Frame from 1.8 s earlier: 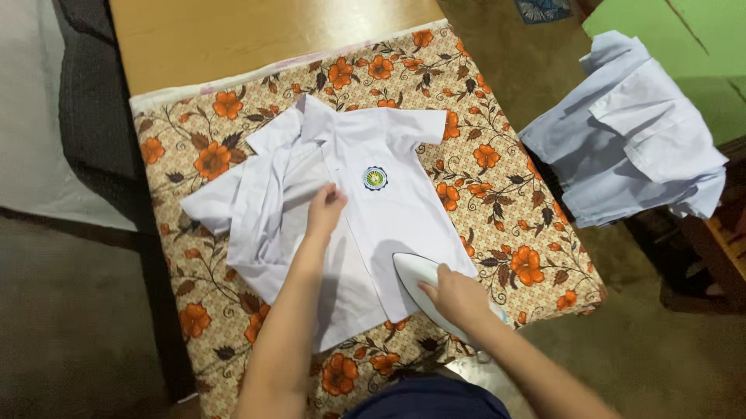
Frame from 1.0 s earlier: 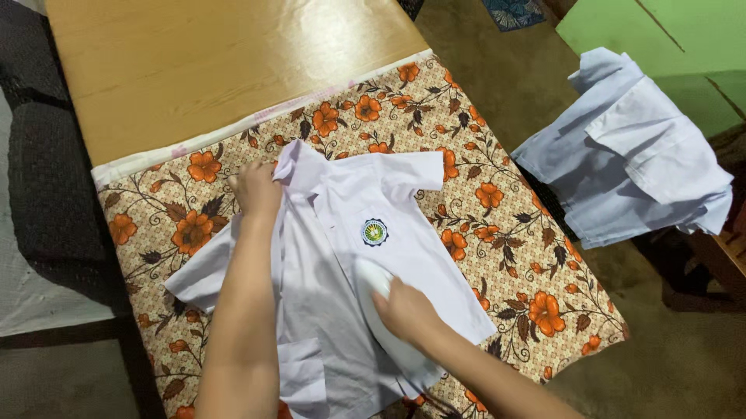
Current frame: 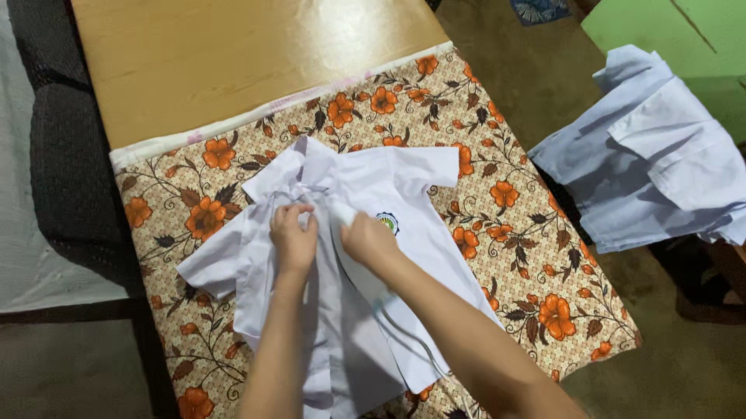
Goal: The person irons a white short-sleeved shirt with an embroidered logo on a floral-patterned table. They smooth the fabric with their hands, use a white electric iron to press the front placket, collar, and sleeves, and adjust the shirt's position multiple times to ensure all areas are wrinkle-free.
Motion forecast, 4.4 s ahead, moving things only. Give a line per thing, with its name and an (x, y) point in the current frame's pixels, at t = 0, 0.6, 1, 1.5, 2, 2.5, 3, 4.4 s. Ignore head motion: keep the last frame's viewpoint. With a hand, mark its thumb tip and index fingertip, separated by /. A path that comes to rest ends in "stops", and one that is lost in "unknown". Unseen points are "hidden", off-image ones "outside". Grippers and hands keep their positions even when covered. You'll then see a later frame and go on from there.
white electric iron: (359, 253) (398, 292) (457, 283) (432, 256) (410, 236) (460, 259) (448, 249) (439, 255)
left hand: (311, 218)/(309, 210) (335, 235)/(327, 229) (347, 224)/(335, 223) (346, 225)/(339, 226) (345, 226)/(337, 226) (344, 222)/(335, 221) (341, 213)/(331, 215) (345, 219)/(337, 219)
right hand: (344, 229)/(359, 228) (381, 275)/(396, 262) (438, 265)/(456, 264) (415, 241)/(430, 236) (392, 219)/(407, 213) (442, 239)/(458, 236) (437, 231)/(450, 232) (415, 270)/(427, 248)

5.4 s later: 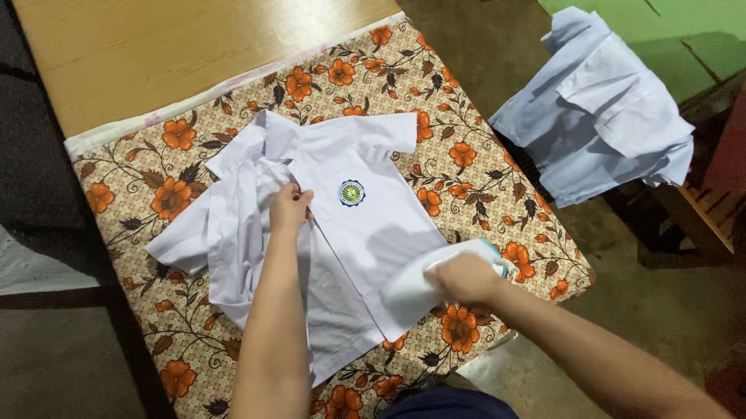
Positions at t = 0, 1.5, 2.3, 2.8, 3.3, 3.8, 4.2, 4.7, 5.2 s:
white electric iron: (443, 277) (433, 308) (396, 272) (386, 279) (388, 297) (357, 247) (416, 306) (395, 189) (395, 187)
white short-sleeved shirt with logo: (317, 236) (317, 237) (329, 239) (328, 240) (330, 248) (329, 253) (328, 251) (323, 240) (323, 241)
left hand: (312, 192)/(305, 193) (273, 280)/(240, 268) (308, 328)/(295, 294) (321, 382)/(326, 366) (318, 388)/(326, 369) (319, 402)/(327, 379) (304, 222)/(301, 210) (310, 170)/(296, 153) (304, 174)/(300, 158)
right hand: (432, 289)/(437, 277) (408, 319)/(423, 300) (374, 254)/(392, 250) (368, 264)/(385, 263) (373, 277)/(391, 275) (337, 221)/(354, 231) (396, 283)/(414, 281) (370, 200)/(382, 184) (368, 183)/(385, 172)

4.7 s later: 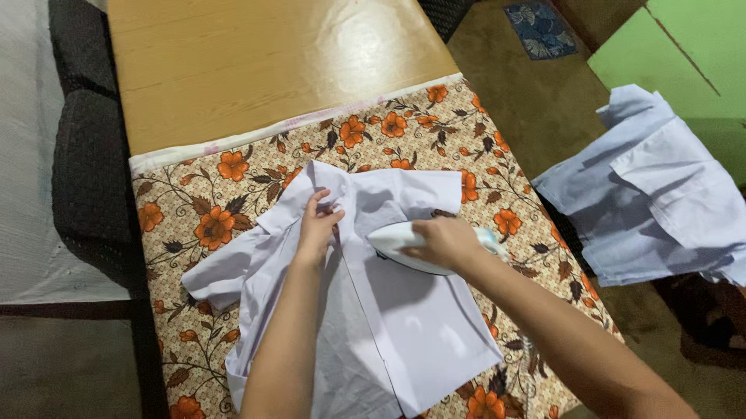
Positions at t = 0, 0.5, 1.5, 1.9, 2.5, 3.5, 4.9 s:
white electric iron: (429, 247) (428, 242) (457, 280) (473, 333) (427, 293) (479, 268) (535, 231)
left hand: (343, 213)/(330, 194) (336, 216)/(334, 199) (335, 213)/(331, 196) (335, 212)/(331, 196) (337, 211)/(333, 194) (337, 209)/(332, 192) (345, 198)/(323, 191)
right hand: (403, 256)/(416, 239) (402, 236)/(419, 225) (441, 246)/(462, 247) (449, 326)/(467, 319) (408, 314)/(416, 296) (456, 258)/(476, 252) (433, 242)/(432, 233)

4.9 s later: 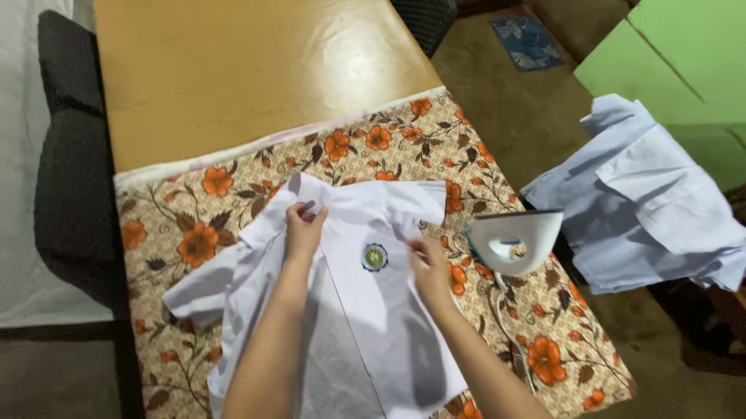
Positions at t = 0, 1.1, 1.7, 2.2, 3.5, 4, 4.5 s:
white short-sleeved shirt with logo: (333, 297) (327, 278) (328, 277) (330, 275) (330, 262) (326, 271) (324, 278)
left hand: (324, 212)/(303, 206) (381, 208)/(379, 189) (382, 209)/(382, 189) (383, 207)/(385, 190) (412, 173)/(416, 161) (336, 199)/(334, 195) (347, 226)/(347, 204)
right hand: (411, 254)/(409, 245) (426, 194)/(435, 185) (412, 207)/(424, 180) (431, 205)/(445, 162) (403, 221)/(408, 205) (361, 209)/(360, 188) (357, 216)/(354, 200)

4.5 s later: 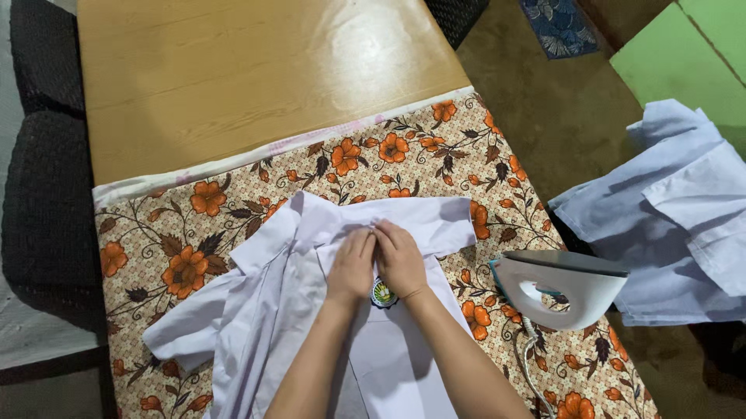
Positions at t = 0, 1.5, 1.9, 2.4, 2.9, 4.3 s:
white electric iron: (559, 289) (559, 289) (544, 282) (430, 283) (387, 251) (414, 221)
left hand: (363, 253)/(364, 227) (387, 261)/(386, 231) (377, 226)/(378, 202) (317, 235)/(303, 225) (314, 224)/(304, 220) (318, 222)/(308, 221)
right hand: (376, 245)/(374, 227) (448, 306)/(468, 289) (529, 305)/(545, 289) (401, 293)/(431, 281) (355, 245)/(387, 238) (395, 205)/(419, 211)

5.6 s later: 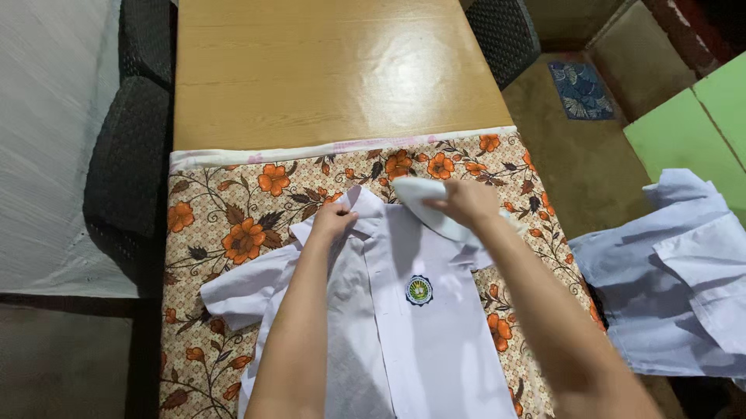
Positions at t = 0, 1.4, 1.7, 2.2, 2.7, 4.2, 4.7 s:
white electric iron: (446, 211) (414, 224) (424, 239) (417, 234) (442, 201) (475, 309) (494, 331)
left hand: (357, 217)/(349, 218) (354, 212)/(351, 213) (354, 212)/(350, 213) (353, 212)/(349, 214) (353, 211)/(348, 213) (350, 206)/(345, 206) (349, 204)/(344, 204)
right hand: (425, 207)/(448, 203) (407, 250)/(407, 222) (430, 271)/(423, 245) (420, 267)/(417, 242) (428, 221)/(436, 198) (466, 290)/(479, 293) (483, 302)/(500, 309)

